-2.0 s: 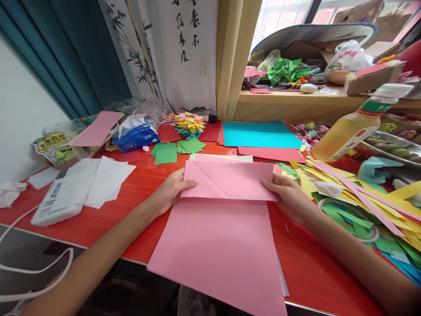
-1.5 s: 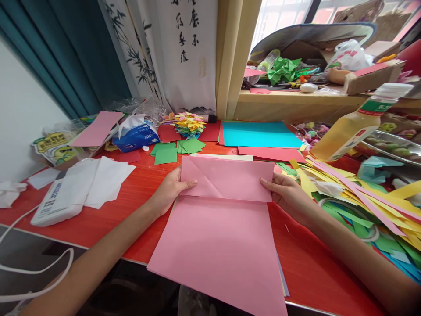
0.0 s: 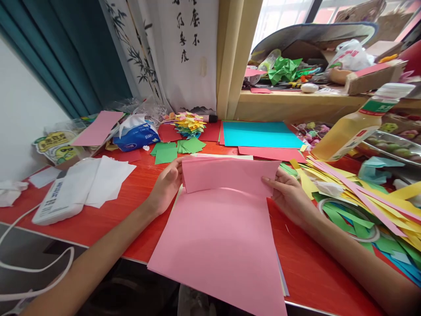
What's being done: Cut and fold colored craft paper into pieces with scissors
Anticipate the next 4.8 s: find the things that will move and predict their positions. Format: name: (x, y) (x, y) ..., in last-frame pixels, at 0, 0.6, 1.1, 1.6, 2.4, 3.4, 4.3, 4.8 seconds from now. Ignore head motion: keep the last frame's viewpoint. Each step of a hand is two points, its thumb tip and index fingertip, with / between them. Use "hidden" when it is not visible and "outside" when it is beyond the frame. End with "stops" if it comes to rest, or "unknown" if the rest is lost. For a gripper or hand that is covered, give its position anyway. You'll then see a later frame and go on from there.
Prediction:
stack of wide pink paper strips: (228, 176) (228, 179) (228, 180) (229, 178) (228, 180) (228, 175) (228, 176) (230, 186)
left hand: (185, 167)/(196, 159) (195, 178)/(195, 167) (194, 179)/(195, 169) (199, 178)/(200, 174) (202, 183)/(199, 182) (198, 177)/(198, 175) (191, 175)/(196, 162) (183, 155)/(186, 149)
right hand: (264, 177)/(260, 168) (261, 181)/(255, 168) (260, 182)/(252, 171) (259, 183)/(250, 181) (256, 185)/(262, 190) (262, 180)/(253, 177) (266, 177)/(263, 157) (257, 184)/(261, 192)

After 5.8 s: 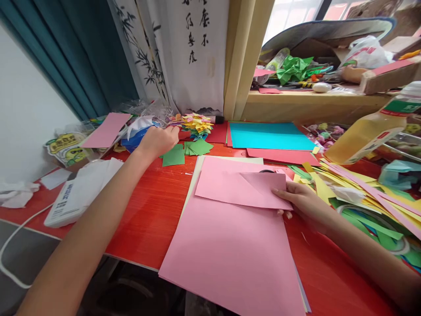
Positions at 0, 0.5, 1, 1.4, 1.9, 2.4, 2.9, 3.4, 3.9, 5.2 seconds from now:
stack of wide pink paper strips: (242, 189) (245, 189) (247, 190) (251, 178) (252, 178) (250, 186) (249, 188) (250, 188) (249, 189) (247, 180)
small red paper square: (183, 134) (220, 182) (221, 188) (225, 175) (225, 177) (224, 189) (220, 193) (219, 193) (218, 193) (222, 184)
left hand: (177, 137)/(175, 137) (210, 189)/(209, 194) (213, 193)/(212, 191) (216, 174)/(206, 156) (214, 179)/(211, 157) (211, 178)/(205, 177) (208, 176)/(205, 178) (209, 177)/(204, 179) (209, 177)/(204, 178) (207, 177)/(213, 161)
right hand: (271, 189)/(275, 198) (271, 189)/(275, 198) (272, 189)/(274, 194) (282, 183)/(284, 187) (284, 182)/(285, 188) (281, 184)/(281, 193) (280, 187)/(273, 189) (280, 188)/(273, 190) (280, 188)/(277, 191) (292, 182)/(282, 170)

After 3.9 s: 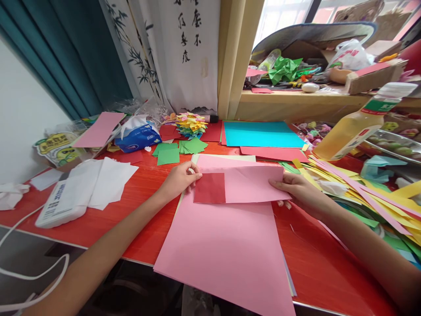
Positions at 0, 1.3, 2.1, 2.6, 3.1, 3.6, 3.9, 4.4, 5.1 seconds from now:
stack of wide pink paper strips: (241, 184) (238, 176) (238, 176) (240, 179) (241, 179) (244, 175) (252, 172) (261, 184) (268, 183)
small red paper square: (210, 188) (212, 178) (212, 178) (210, 181) (212, 182) (212, 181) (218, 181) (228, 191) (228, 188)
left hand: (203, 174)/(198, 175) (201, 174)/(206, 159) (201, 174)/(207, 160) (201, 171)/(206, 157) (204, 172)/(208, 160) (204, 174)/(206, 162) (209, 175)/(211, 163) (219, 180)/(221, 167) (232, 192)/(233, 201)
right hand: (269, 183)/(268, 186) (280, 177)/(271, 166) (281, 176)/(272, 167) (270, 179)/(262, 175) (272, 177)/(266, 173) (286, 167)/(272, 173) (267, 184)/(252, 190) (246, 197)/(241, 201) (247, 196)/(240, 202)

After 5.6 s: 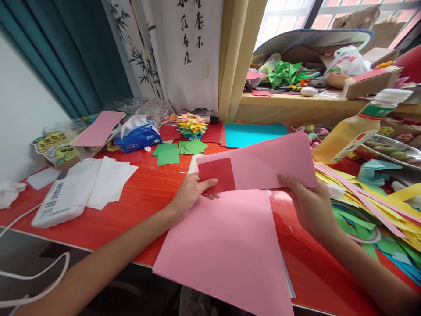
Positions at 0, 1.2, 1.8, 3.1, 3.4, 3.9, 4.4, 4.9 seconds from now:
stack of wide pink paper strips: (257, 168) (222, 141) (244, 141) (266, 150) (266, 150) (263, 151) (264, 157) (256, 166)
small red paper square: (216, 176) (196, 157) (209, 163) (219, 175) (219, 176) (219, 176) (223, 179) (225, 182)
black-handled scissors: hidden (256, 198) (262, 209) (265, 217) stops
left hand: (220, 179)/(220, 184) (201, 160)/(202, 163) (215, 168)/(218, 174) (224, 181)/(227, 187) (223, 181)/(227, 187) (225, 183)/(229, 191) (227, 183)/(232, 198) (227, 186)/(234, 203)
right hand: (281, 175)/(276, 170) (254, 207)/(245, 197) (246, 211)/(240, 208) (245, 210)/(252, 224) (244, 210)/(251, 225) (243, 209)/(248, 222) stops

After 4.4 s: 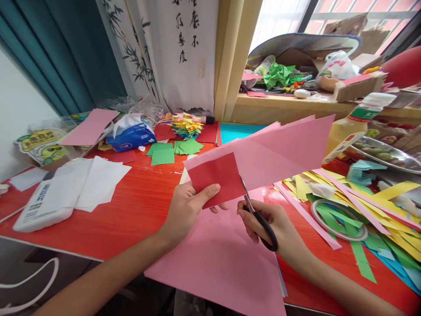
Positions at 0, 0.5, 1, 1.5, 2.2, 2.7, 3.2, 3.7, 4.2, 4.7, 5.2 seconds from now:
stack of wide pink paper strips: (258, 157) (250, 166) (240, 168) (241, 171) (223, 176) (221, 168) (223, 168) (225, 170) (226, 170) (226, 170) (219, 169)
small red paper square: (216, 180) (218, 182) (218, 182) (219, 185) (199, 181) (196, 171) (199, 174) (203, 178) (203, 178) (204, 177) (195, 174)
black-handled scissors: (256, 216) (257, 215) (256, 214) (256, 214) (256, 217) (237, 189) (235, 196) (233, 199) stops
left hand: (220, 184)/(226, 199) (221, 187)/(227, 204) (222, 187)/(229, 202) (223, 189)/(229, 205) (204, 183)/(207, 182) (201, 173)/(203, 175) (204, 177)/(207, 178) (207, 184)/(211, 191) (207, 185)/(209, 194) (207, 182)/(209, 192) (198, 178)/(199, 181)
right hand: (239, 209)/(246, 224) (238, 207)/(244, 222) (238, 208)/(247, 225) (240, 209)/(254, 230) (243, 213)/(240, 231) (228, 188)/(223, 202) (223, 193)/(219, 209) (220, 192)/(227, 219) (218, 195)/(230, 218) (218, 196)/(228, 219) (221, 193)/(218, 210)

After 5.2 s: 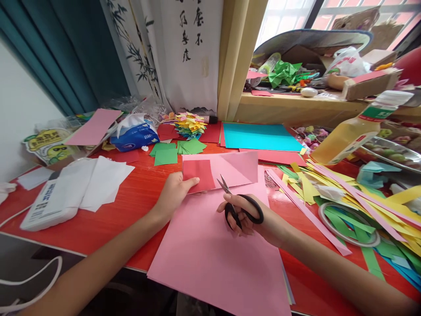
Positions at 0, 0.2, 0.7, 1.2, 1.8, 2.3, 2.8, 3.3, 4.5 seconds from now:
stack of wide pink paper strips: (224, 170) (219, 171) (230, 171) (233, 175) (234, 174) (240, 174) stops
small red paper square: (199, 176) (195, 174) (200, 176) (208, 181) (209, 186) (212, 188) stops
black-handled scissors: (237, 204) (237, 203) (239, 203) (242, 202) (252, 205) (247, 198) (243, 201) (242, 203) (241, 203)
left hand: (202, 180)/(203, 182) (200, 177)/(198, 178) (205, 180)/(206, 179) (211, 186)/(216, 187) (212, 190)/(216, 196) (217, 191)/(222, 191) (217, 192)/(220, 205) (216, 192)/(221, 199) (218, 193)/(222, 201)
right hand: (227, 195)/(223, 213) (229, 194)/(224, 213) (226, 196)/(223, 216) (230, 192)/(227, 218) (235, 198)/(235, 222) (238, 191)/(240, 224) (231, 193)/(233, 220) (227, 197)/(235, 219) (228, 197)/(236, 219)

